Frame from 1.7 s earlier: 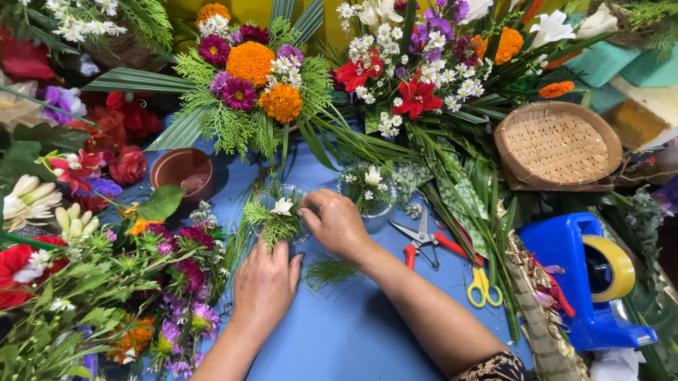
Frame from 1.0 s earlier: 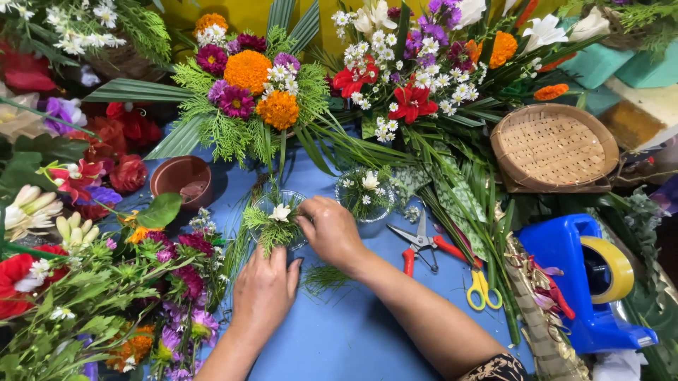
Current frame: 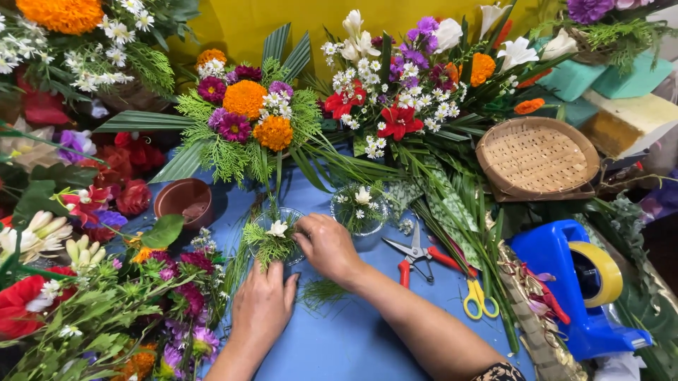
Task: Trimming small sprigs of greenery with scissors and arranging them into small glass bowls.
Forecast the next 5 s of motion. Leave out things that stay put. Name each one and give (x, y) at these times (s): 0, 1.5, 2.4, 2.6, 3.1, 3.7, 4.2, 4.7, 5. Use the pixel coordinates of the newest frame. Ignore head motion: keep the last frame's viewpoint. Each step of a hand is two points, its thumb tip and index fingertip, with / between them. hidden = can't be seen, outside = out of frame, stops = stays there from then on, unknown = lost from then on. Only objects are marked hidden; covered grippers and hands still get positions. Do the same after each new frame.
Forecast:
green sprig bunch with a white flower: (271, 239) (270, 239) (280, 252) (279, 250) (282, 250) (281, 245) stops
left hand: (292, 275)/(278, 274) (271, 268)/(243, 236) (269, 270)/(268, 243) (270, 271)/(262, 234) (273, 266)/(267, 238) (271, 263)/(268, 237) stops
right hand: (298, 236)/(300, 233) (308, 236)/(304, 228) (304, 243)/(303, 237) (305, 241)/(302, 232) (303, 236)/(296, 223) (325, 236)/(305, 225) (339, 272)/(339, 269) (360, 262)/(356, 257) (365, 256)/(361, 251)

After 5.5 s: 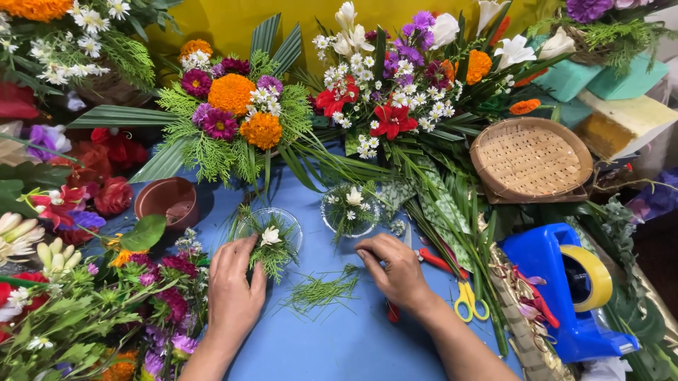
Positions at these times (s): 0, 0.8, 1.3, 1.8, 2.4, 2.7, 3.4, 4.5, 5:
right hand: (361, 254)/(358, 248) (355, 258)/(352, 253) (367, 247)/(363, 241) (389, 240)/(385, 236) (406, 237)/(405, 232) (411, 241)/(411, 236) (405, 255)/(409, 249) stops

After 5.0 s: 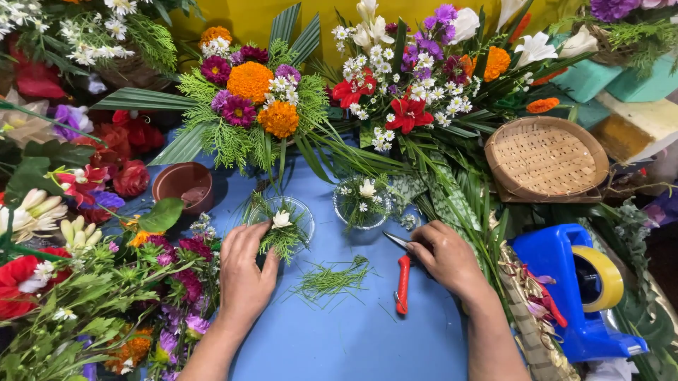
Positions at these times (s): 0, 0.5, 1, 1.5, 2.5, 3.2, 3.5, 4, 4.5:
left hand: (272, 252)/(267, 226) (272, 252)/(268, 227) (271, 252)/(267, 225) (269, 252)/(266, 226) (252, 221)/(229, 188) (220, 147)/(217, 148) (201, 139)/(201, 136) (224, 143)/(215, 147) (231, 151)/(214, 136)
right hand: (412, 248)/(415, 243) (412, 247)/(415, 242) (419, 241)/(421, 238) (425, 240)/(425, 235) (421, 241)/(423, 236) (416, 241)/(417, 237) stops

